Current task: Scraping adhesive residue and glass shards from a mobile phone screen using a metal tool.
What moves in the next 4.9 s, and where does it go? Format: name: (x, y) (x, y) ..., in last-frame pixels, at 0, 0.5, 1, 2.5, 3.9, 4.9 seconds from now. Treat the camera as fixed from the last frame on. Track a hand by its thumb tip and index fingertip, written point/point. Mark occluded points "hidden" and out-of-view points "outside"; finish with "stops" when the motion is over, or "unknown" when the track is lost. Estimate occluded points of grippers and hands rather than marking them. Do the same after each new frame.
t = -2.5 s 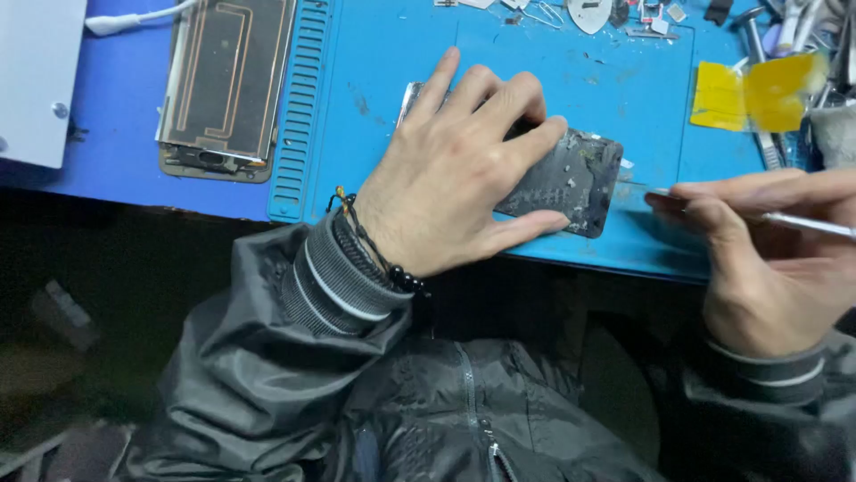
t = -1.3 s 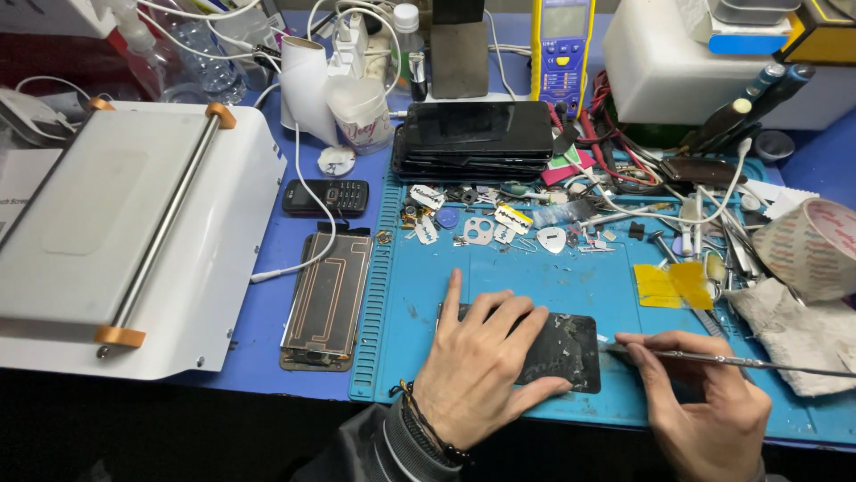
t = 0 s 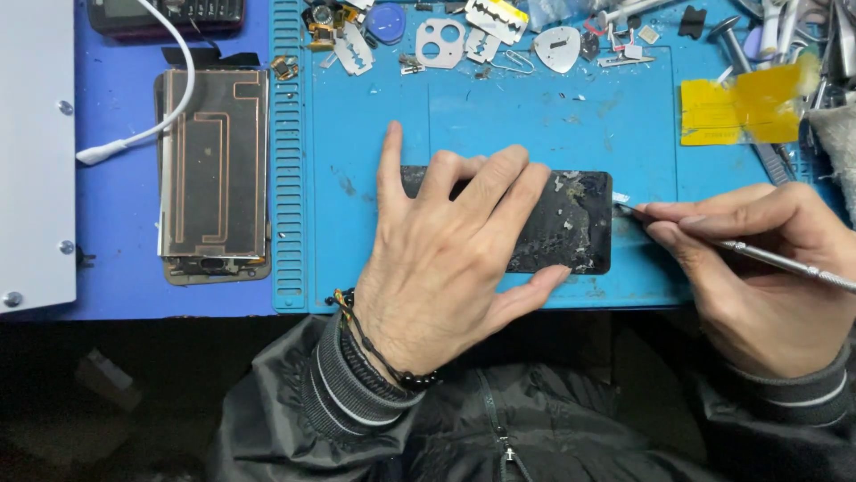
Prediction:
metal scraper tool with flat blade: (749, 250) (746, 212) (752, 248) (715, 251) (708, 246) (707, 249)
left hand: (558, 269)/(538, 166) (554, 266)/(542, 168) (560, 265)/(543, 162) (555, 247)/(525, 169) (553, 255)/(529, 172) (553, 254)/(529, 167)
right hand: (658, 231)/(717, 230) (698, 208)/(736, 172) (662, 234)/(725, 223) (678, 254)/(695, 228) (657, 238)/(677, 230) (662, 244)/(677, 228)

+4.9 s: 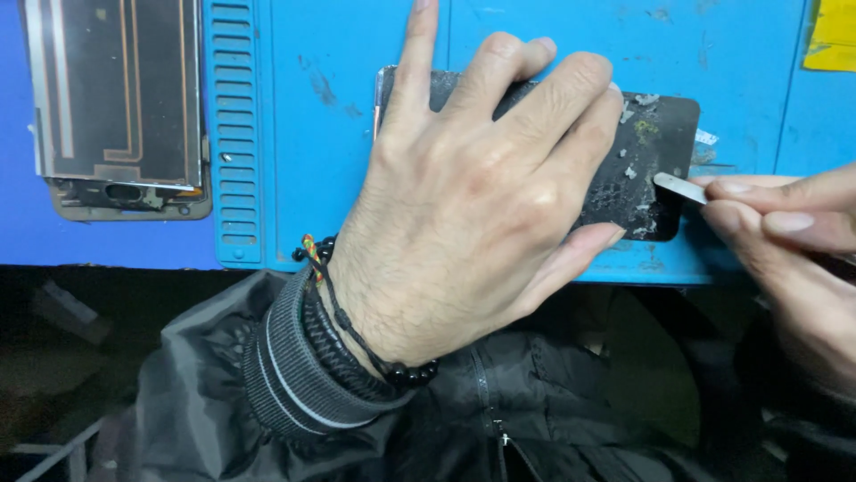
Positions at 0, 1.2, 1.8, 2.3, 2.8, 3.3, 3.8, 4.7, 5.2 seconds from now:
metal scraper tool with flat blade: (794, 232) (808, 236) (816, 234) (811, 233) (814, 236) (811, 240) (816, 242) (830, 249) (824, 246)
left hand: (614, 227)/(607, 95) (610, 230)/(614, 90) (613, 227)/(613, 89) (611, 229)/(611, 91) (613, 228)/(615, 91) (614, 229)/(619, 90) (615, 228)/(618, 88) (615, 235)/(627, 93) (615, 230)/(619, 91)
right hand: (731, 221)/(755, 202) (719, 202)/(745, 205) (733, 212)/(761, 202) (725, 208)/(751, 205) (721, 205)/(722, 203) (722, 201)/(746, 203) (714, 208)/(783, 202) (728, 212)/(790, 210) (723, 217)/(789, 205)

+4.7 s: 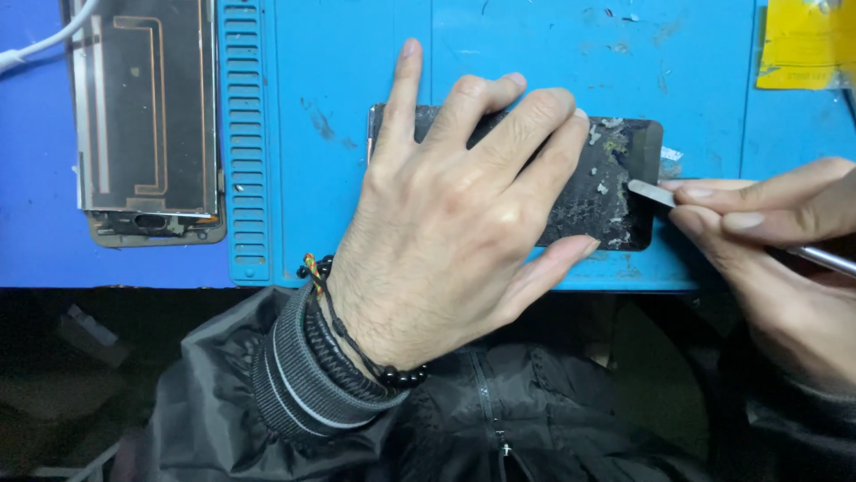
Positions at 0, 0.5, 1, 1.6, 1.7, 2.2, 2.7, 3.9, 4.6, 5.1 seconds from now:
metal scraper tool with flat blade: (786, 246) (781, 244) (785, 237) (774, 227) (770, 230) (770, 228) (776, 228) (780, 218) (809, 197) (809, 194)
right hand: (695, 216)/(748, 212) (691, 221)/(746, 207) (696, 210)/(746, 209) (681, 209)/(730, 194) (687, 223)/(704, 204) (678, 206)/(724, 194) (687, 201)/(702, 203) (688, 192)/(711, 202) (711, 187)/(709, 187) (735, 198)/(730, 195)

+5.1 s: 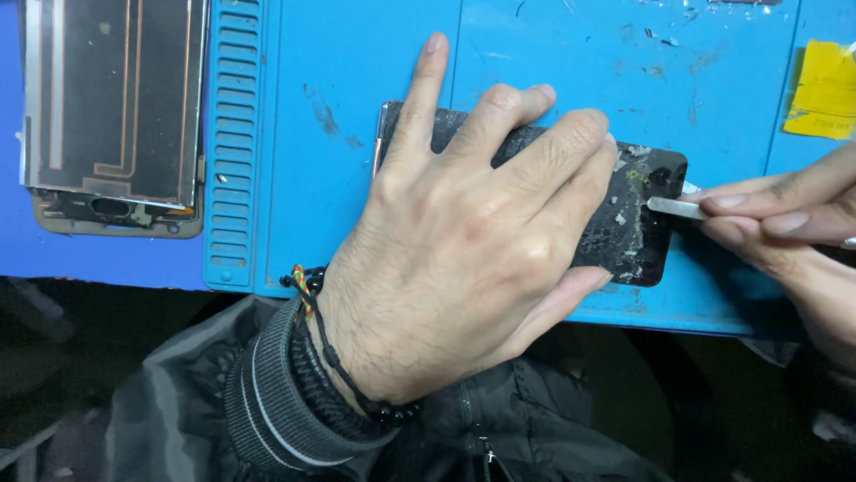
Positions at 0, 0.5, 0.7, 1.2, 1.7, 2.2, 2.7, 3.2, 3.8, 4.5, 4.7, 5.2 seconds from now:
right hand: (738, 230)/(734, 227) (725, 226)/(722, 216) (743, 224)/(724, 226) (724, 220)/(719, 212) (731, 221)/(734, 206) (735, 229)/(752, 206) (732, 220)/(733, 213) (727, 219)/(730, 214) (724, 225)/(722, 213) (727, 218)/(733, 203) (732, 220)/(722, 209) (721, 227)/(739, 209)

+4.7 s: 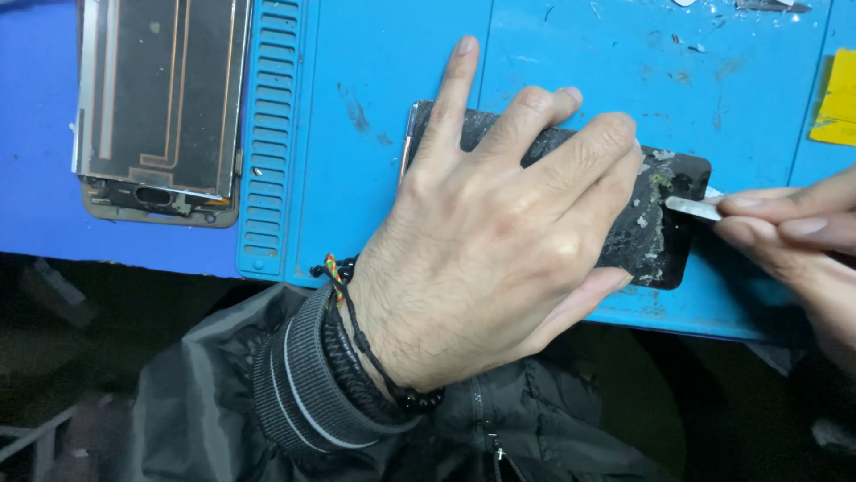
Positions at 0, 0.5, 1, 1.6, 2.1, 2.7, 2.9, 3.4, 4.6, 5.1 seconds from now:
metal scraper tool with flat blade: (827, 241) (821, 243) (816, 238) (817, 245) (838, 246) (819, 245) (832, 243) (820, 242) (844, 246) (827, 243)
left hand: (629, 275)/(628, 150) (630, 276)/(630, 151) (628, 274)/(628, 148) (630, 273)/(635, 148) (634, 276)/(637, 148) (633, 272)/(635, 149) (634, 275)/(634, 149) (633, 276)/(635, 151) (636, 281)/(642, 152) (640, 282)/(646, 157)
right hand: (747, 230)/(737, 219) (736, 236)/(755, 219) (742, 233)/(772, 205) (732, 235)/(778, 218) (746, 231)/(779, 218) (729, 231)/(754, 222) (745, 230)/(765, 217) (725, 224)/(755, 218) (737, 224)/(770, 213) (738, 233)/(759, 224)

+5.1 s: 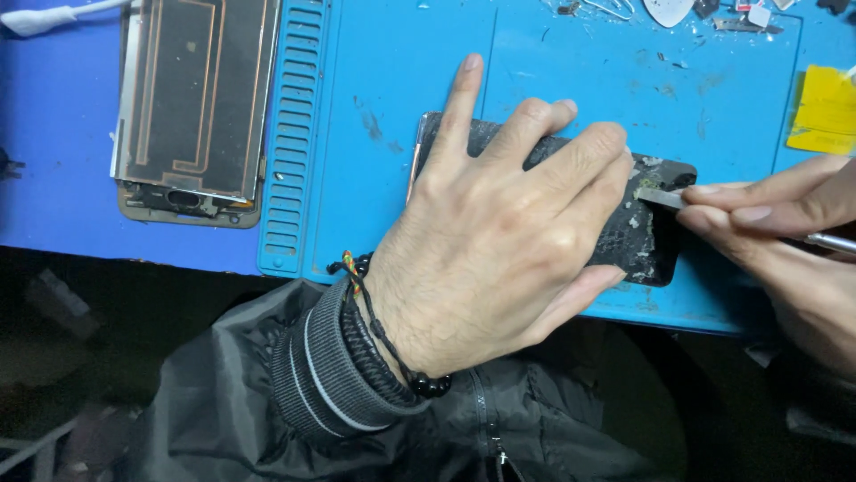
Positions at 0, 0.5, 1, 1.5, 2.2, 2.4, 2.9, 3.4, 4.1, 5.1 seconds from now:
metal scraper tool with flat blade: (794, 234) (802, 235) (799, 230) (803, 241) (793, 245) (796, 239) (838, 211) (838, 181) (809, 223) (794, 284)
left hand: (619, 270)/(618, 154) (617, 270)/(616, 149) (620, 269)/(617, 151) (618, 270)/(613, 154) (620, 271)/(615, 155) (622, 269)/(619, 152) (615, 262)/(622, 145) (611, 260)/(623, 142) (621, 266)/(637, 141) (618, 264)/(632, 152)
right hand: (715, 228)/(733, 219) (719, 228)/(730, 221) (710, 216)/(732, 208) (713, 219)/(728, 211) (708, 223)/(728, 224) (719, 231)/(715, 216) (740, 202)/(763, 181) (804, 183)/(842, 149) (760, 223)/(731, 215) (762, 282)/(751, 256)

